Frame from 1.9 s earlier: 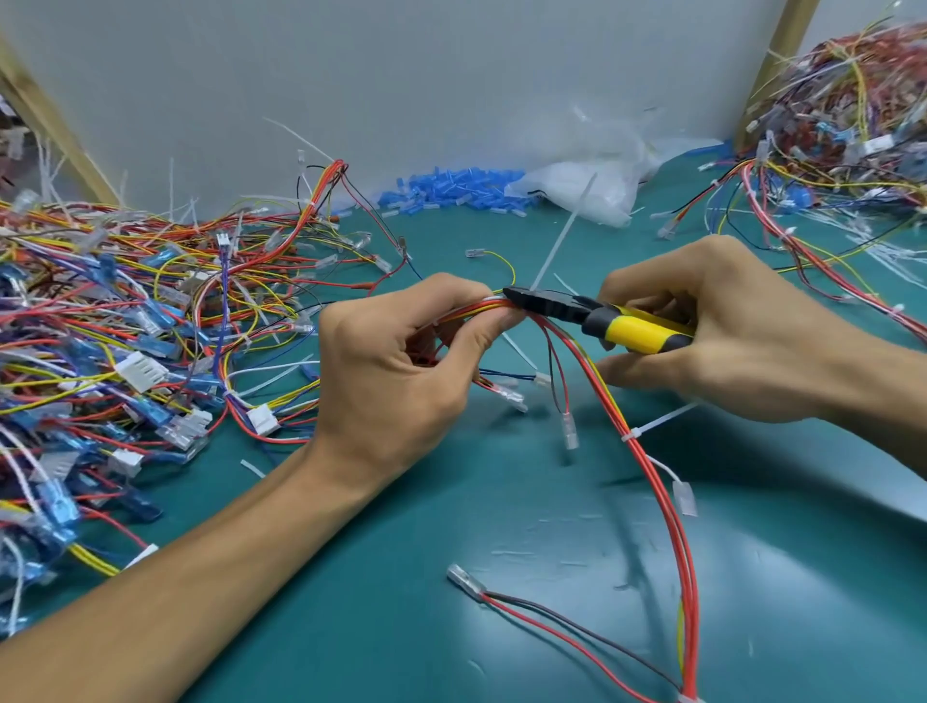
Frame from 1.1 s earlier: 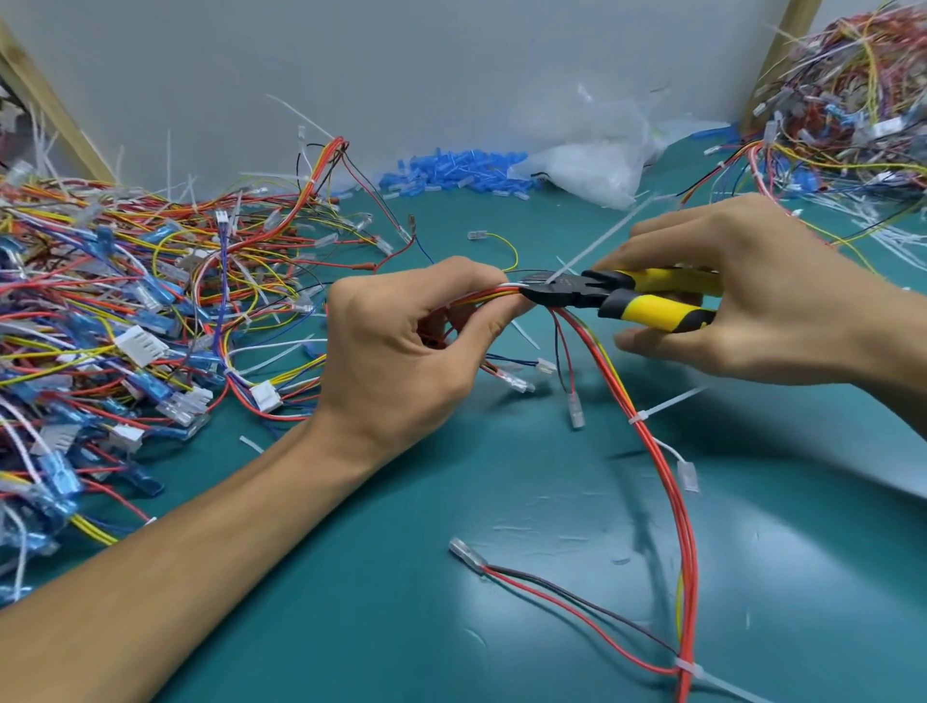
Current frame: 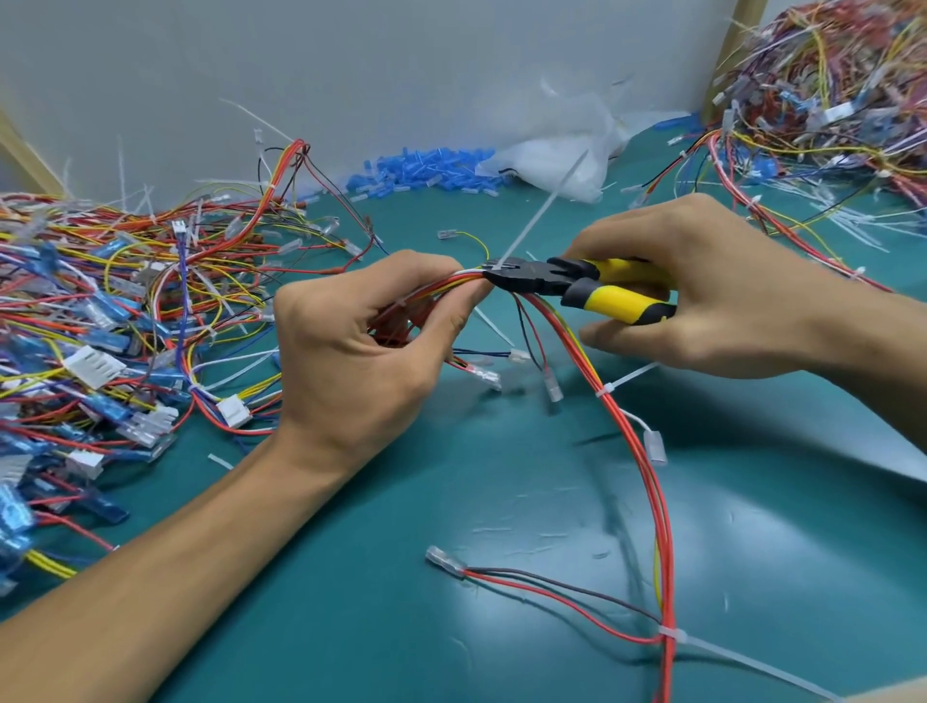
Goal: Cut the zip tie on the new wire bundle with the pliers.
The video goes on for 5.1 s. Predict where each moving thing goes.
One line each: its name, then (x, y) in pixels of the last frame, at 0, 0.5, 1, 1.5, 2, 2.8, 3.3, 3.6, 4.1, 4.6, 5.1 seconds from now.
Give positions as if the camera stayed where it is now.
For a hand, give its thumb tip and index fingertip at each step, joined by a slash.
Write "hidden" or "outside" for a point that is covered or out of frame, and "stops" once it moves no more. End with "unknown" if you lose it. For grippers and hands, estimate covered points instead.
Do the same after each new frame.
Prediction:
right hand: (590, 327)/(601, 306) (580, 330)/(604, 303) (593, 327)/(608, 313) (593, 329)/(609, 313) (607, 322)/(606, 316) (600, 326)/(575, 314) (615, 333)/(624, 315) (596, 342)/(593, 333) (595, 325)/(607, 307) (607, 329)/(617, 309) (602, 326)/(613, 305)

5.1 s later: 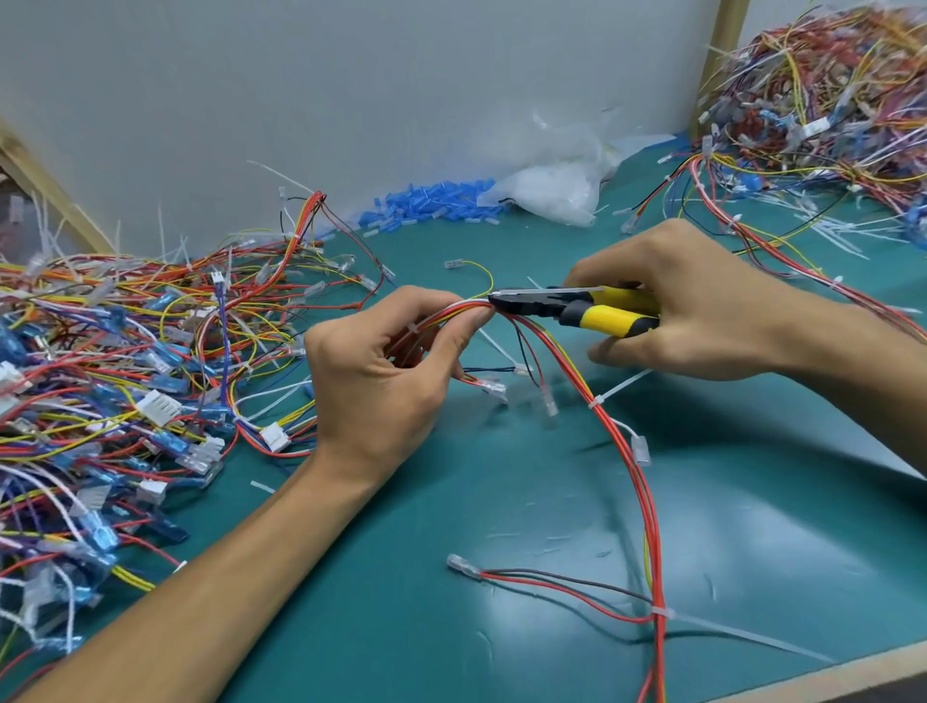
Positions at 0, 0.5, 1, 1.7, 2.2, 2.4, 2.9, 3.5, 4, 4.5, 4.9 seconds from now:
yellow and black cutting pliers: (572, 307) (579, 307) (594, 243) (608, 213) (574, 303) (571, 311) (566, 305) (549, 315) (547, 314) (557, 310) (559, 311)
red and yellow wire bundle with zip ties: (532, 325) (532, 328) (529, 315) (429, 255) (426, 245) (431, 249) (428, 229) (413, 232) (393, 251) (384, 263) (387, 265)
left hand: (474, 300)/(462, 314) (475, 305)/(464, 316) (468, 295)/(457, 307) (377, 250)/(372, 274) (372, 245)/(372, 270) (376, 244)/(377, 273) (460, 295)/(446, 271) (481, 322)/(480, 317) (487, 324)/(473, 321) (486, 314)/(470, 317) (484, 311)/(469, 315)
right hand: (594, 348)/(603, 327) (610, 340)/(607, 325) (594, 298)/(598, 277) (596, 273)/(592, 251) (601, 351)/(570, 318) (603, 352)/(577, 328) (593, 348)/(588, 329) (573, 349)/(603, 334) (566, 358)/(583, 339) (569, 355)/(587, 331) (570, 355)/(593, 336)

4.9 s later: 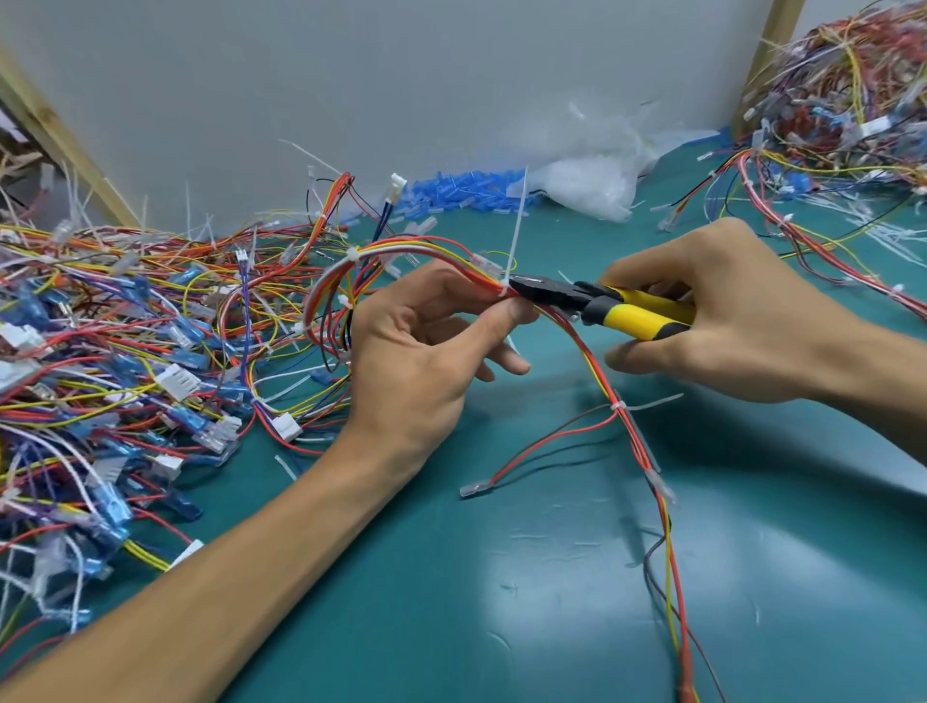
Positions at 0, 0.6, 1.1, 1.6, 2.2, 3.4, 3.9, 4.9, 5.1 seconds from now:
yellow and black cutting pliers: (597, 304) (601, 301) (598, 304) (589, 317) (586, 314) (614, 288) (605, 308) (586, 319) (584, 324)
red and yellow wire bundle with zip ties: (420, 246) (421, 241) (439, 232) (440, 232) (433, 233) (418, 270) (416, 276) (407, 307) (404, 308)
left hand: (518, 301)/(503, 303) (518, 301)/(501, 302) (516, 303)/(511, 316) (508, 302)/(514, 329) (497, 301)/(499, 337) (502, 294)/(479, 307) (494, 305)/(480, 310) (469, 319)/(482, 309) (474, 314)/(478, 307)
right hand: (607, 352)/(631, 334) (610, 360)/(610, 335) (586, 368)/(597, 338) (581, 367)/(600, 355) (588, 358)/(596, 342) (609, 349)/(613, 313) (619, 352)/(603, 326) (583, 343)/(553, 293) (583, 344)/(552, 300)

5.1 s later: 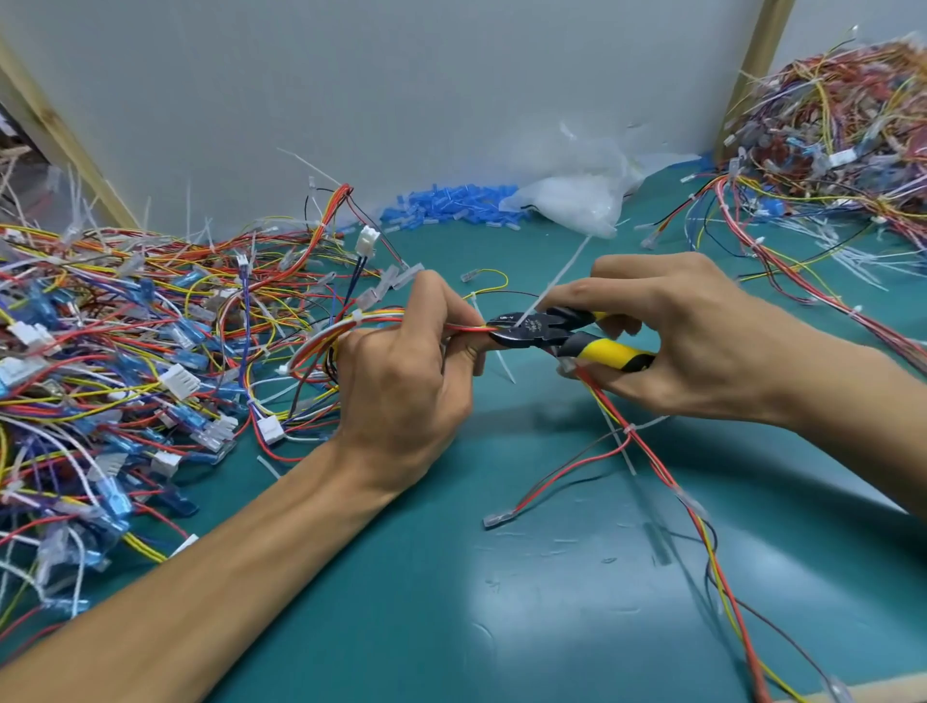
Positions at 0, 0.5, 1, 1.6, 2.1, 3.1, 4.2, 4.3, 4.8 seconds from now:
red and yellow wire bundle with zip ties: (400, 316) (394, 315) (396, 311) (405, 311) (410, 312) (407, 309) (430, 317) (430, 316) (414, 312)
left hand: (465, 323)/(469, 317) (454, 317)/(466, 311) (487, 304)/(466, 315) (471, 292)/(475, 338) (474, 294)/(475, 341) (471, 287)/(472, 334) (487, 318)/(491, 363) (485, 319)/(489, 365) (469, 305)/(478, 348)
right hand: (566, 354)/(539, 312) (568, 348)/(553, 330) (579, 343)/(558, 346) (573, 341)/(555, 328) (596, 331)/(558, 333) (588, 354)/(562, 350) (596, 344)/(565, 324) (597, 353)/(572, 333) (563, 359)/(583, 347)

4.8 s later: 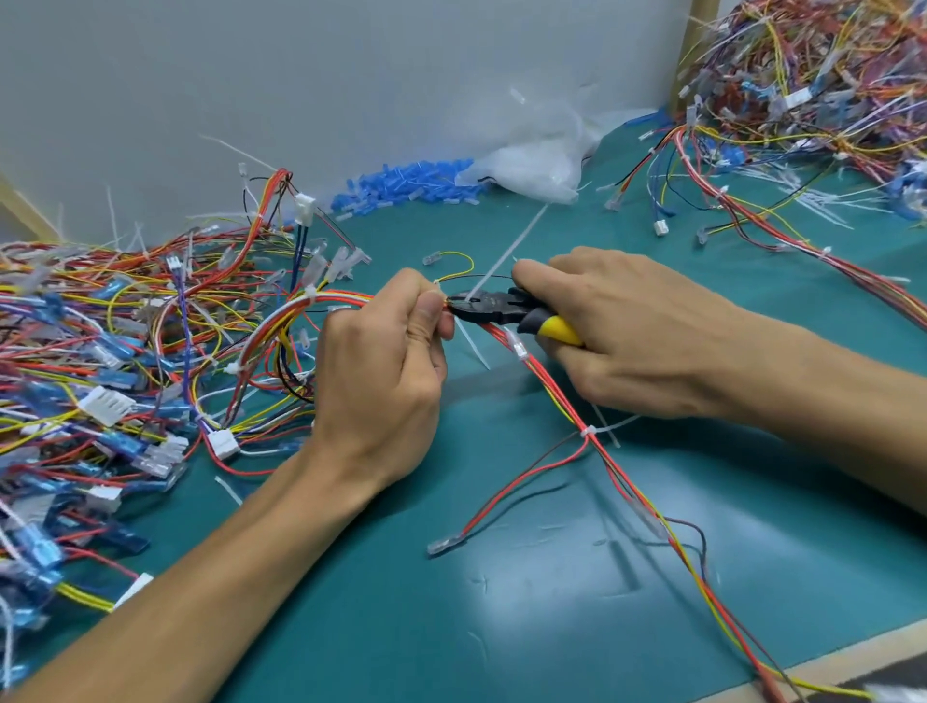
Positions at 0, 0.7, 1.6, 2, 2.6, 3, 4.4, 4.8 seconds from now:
yellow and black cutting pliers: (532, 315) (536, 303) (547, 311) (548, 304) (586, 243) (584, 255) (569, 264) (579, 257)
red and yellow wire bundle with zip ties: (365, 300) (371, 302) (371, 300) (369, 297) (334, 285) (336, 235) (240, 296) (228, 301)
left hand: (425, 286)/(440, 332) (439, 273)/(458, 306) (437, 277)/(459, 315) (436, 274)/(459, 311) (400, 251)/(420, 291) (399, 247)/(379, 214) (454, 284)/(462, 311) (452, 269)/(456, 281)
right hand: (533, 334)/(553, 318) (534, 319)/(552, 328) (537, 320)/(562, 337) (543, 319)/(583, 336) (540, 278)/(554, 326) (536, 291)/(572, 310) (517, 295)/(533, 215) (524, 290)/(559, 324)

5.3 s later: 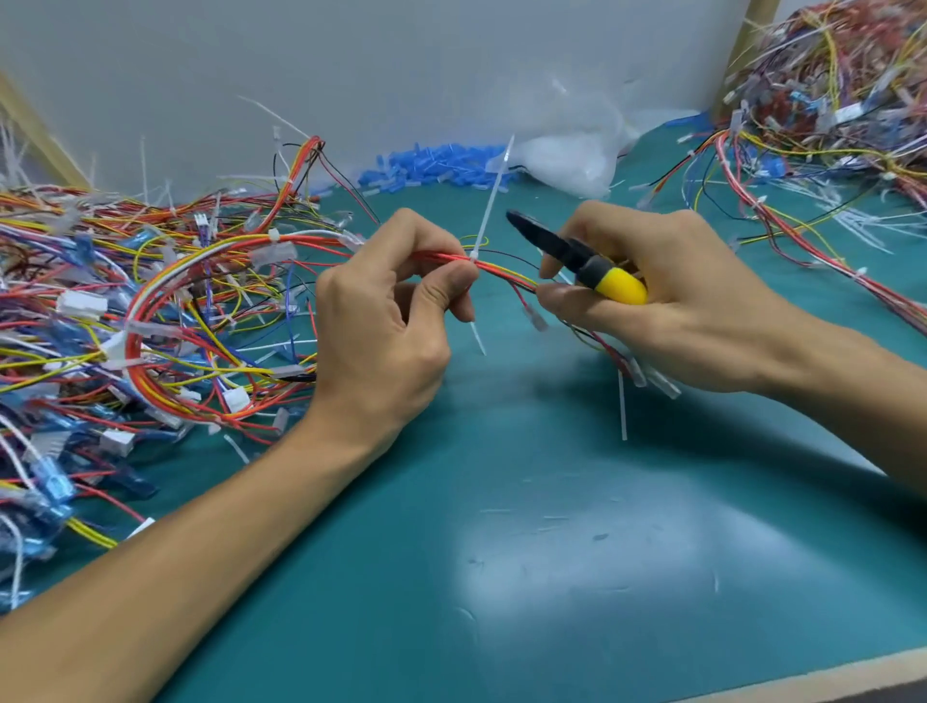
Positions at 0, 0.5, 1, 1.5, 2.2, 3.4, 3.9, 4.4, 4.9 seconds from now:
yellow and black cutting pliers: (588, 267) (578, 290) (570, 298) (566, 296) (598, 250) (584, 276) (571, 287) (568, 295) (548, 301)
red and yellow wire bundle with zip ties: (217, 248) (230, 253) (228, 243) (240, 226) (252, 243) (247, 244) (254, 245) (252, 262) (243, 292)
left hand: (459, 260)/(457, 270) (472, 268)/(471, 277) (482, 271)/(467, 291) (478, 279)/(458, 300) (475, 257)/(474, 281) (479, 271)/(473, 269) (480, 284)/(473, 277) (512, 287)/(492, 280) (483, 282)/(478, 275)
right hand: (547, 292)/(565, 291) (544, 317)/(587, 316) (536, 332)/(573, 301) (535, 329)/(574, 276) (558, 294)/(585, 275) (582, 303)/(599, 263) (550, 336)/(586, 240) (546, 331)/(592, 266) (542, 321)/(572, 280)

